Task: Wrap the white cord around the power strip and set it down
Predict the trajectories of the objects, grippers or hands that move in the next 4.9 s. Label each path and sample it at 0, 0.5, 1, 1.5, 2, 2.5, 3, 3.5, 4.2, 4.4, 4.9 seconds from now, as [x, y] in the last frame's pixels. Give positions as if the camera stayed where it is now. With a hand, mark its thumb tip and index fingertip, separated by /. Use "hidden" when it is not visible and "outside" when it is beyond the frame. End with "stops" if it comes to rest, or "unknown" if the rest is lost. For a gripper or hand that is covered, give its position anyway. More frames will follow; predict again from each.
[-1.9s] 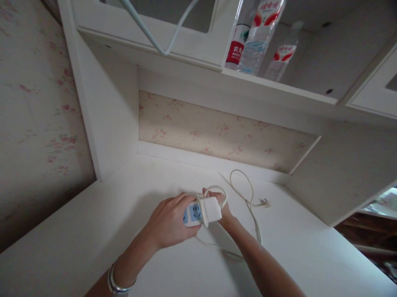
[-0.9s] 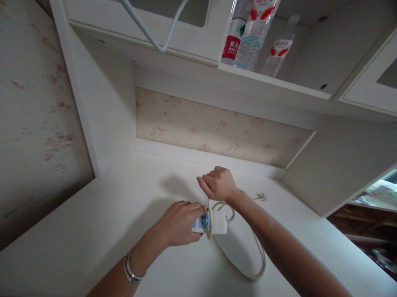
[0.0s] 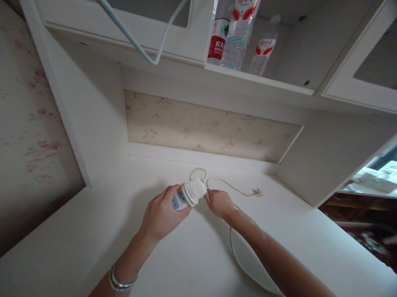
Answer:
white power strip with cord: [187, 196] [191, 201] [198, 225] [207, 231] [204, 221] [211, 231] [214, 231] [198, 204] [200, 210] [203, 231] [214, 245]
left hand: [187, 205]/[183, 189] [183, 212]/[186, 198] [195, 226]/[195, 222] [202, 246]/[200, 228] [198, 236]/[195, 218] [201, 245]/[208, 226] [205, 242]/[208, 232] [193, 216]/[196, 206] [196, 221]/[199, 212] [203, 236]/[204, 228] [205, 263]/[206, 244]
right hand: [205, 193]/[208, 198] [197, 224]/[207, 223] [190, 209]/[201, 207] [195, 191]/[204, 195] [215, 192]/[219, 200] [217, 173]/[222, 180] [210, 170]/[215, 178] unknown

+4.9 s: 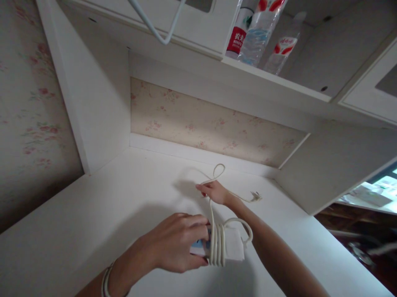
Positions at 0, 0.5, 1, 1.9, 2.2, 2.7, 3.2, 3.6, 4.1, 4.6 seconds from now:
white power strip with cord: [214, 245] [197, 201] [195, 179] [216, 219] [220, 226] [218, 218] [214, 220] [222, 219] [230, 258] [209, 199]
left hand: [206, 264]/[207, 244] [192, 216]/[191, 195] [195, 190]/[193, 181] [206, 226]/[213, 214] [216, 242]/[218, 225] [225, 238]/[211, 216] unknown
right hand: [198, 186]/[204, 198] [204, 207]/[207, 215] [220, 210]/[220, 213] [214, 189]/[211, 189] [213, 177]/[208, 179] [212, 176]/[206, 176] [204, 188]/[196, 187] [210, 171]/[205, 171] [204, 193]/[209, 189] [210, 208]/[214, 209]

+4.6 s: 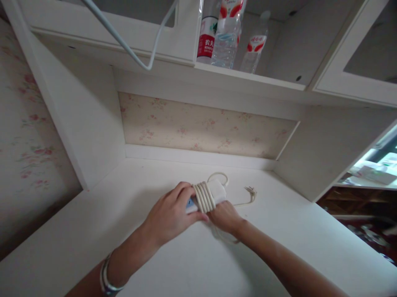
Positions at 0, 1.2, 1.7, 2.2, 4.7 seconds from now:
white power strip with cord: [202, 198] [205, 215] [209, 227] [197, 186] [201, 220]
left hand: [205, 218]/[197, 197] [206, 231]/[201, 217] [207, 252]/[200, 229] [195, 201]/[191, 176] [198, 236]/[208, 220]
right hand: [206, 207]/[210, 207] [195, 186]/[198, 188] [193, 188]/[200, 185] unknown

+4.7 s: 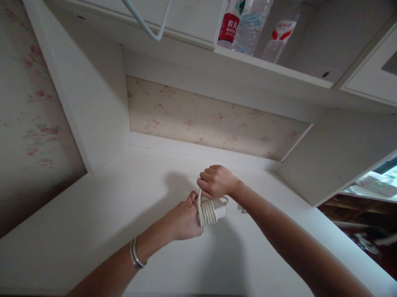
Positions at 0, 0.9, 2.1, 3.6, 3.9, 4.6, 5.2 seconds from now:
white power strip with cord: [205, 214] [209, 223] [217, 203] [218, 227] [206, 193] [199, 194] [202, 197]
left hand: [201, 229]/[212, 214] [205, 244]/[211, 228] [203, 215]/[207, 198] [201, 239]/[208, 219] [200, 205]/[200, 189] [192, 203]/[193, 193] [204, 209]/[204, 202]
right hand: [199, 186]/[205, 184] [207, 179]/[211, 181] unknown

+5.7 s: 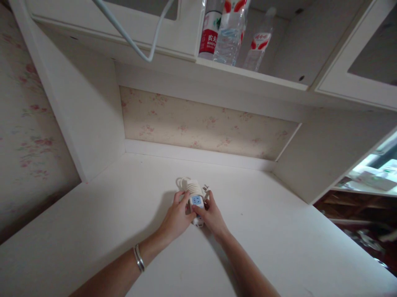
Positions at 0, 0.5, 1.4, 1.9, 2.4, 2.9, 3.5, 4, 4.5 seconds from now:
white power strip with cord: [195, 199] [196, 200] [193, 198] [196, 199] [194, 203] [199, 205] [229, 188] [240, 186] [250, 185]
left hand: [194, 211]/[191, 192] [193, 206]/[192, 198] [197, 202]/[191, 188] [200, 208]/[198, 197] [199, 208]/[195, 197] [204, 221]/[199, 198] [203, 225]/[203, 209] [203, 225]/[206, 219] [204, 226]/[207, 227]

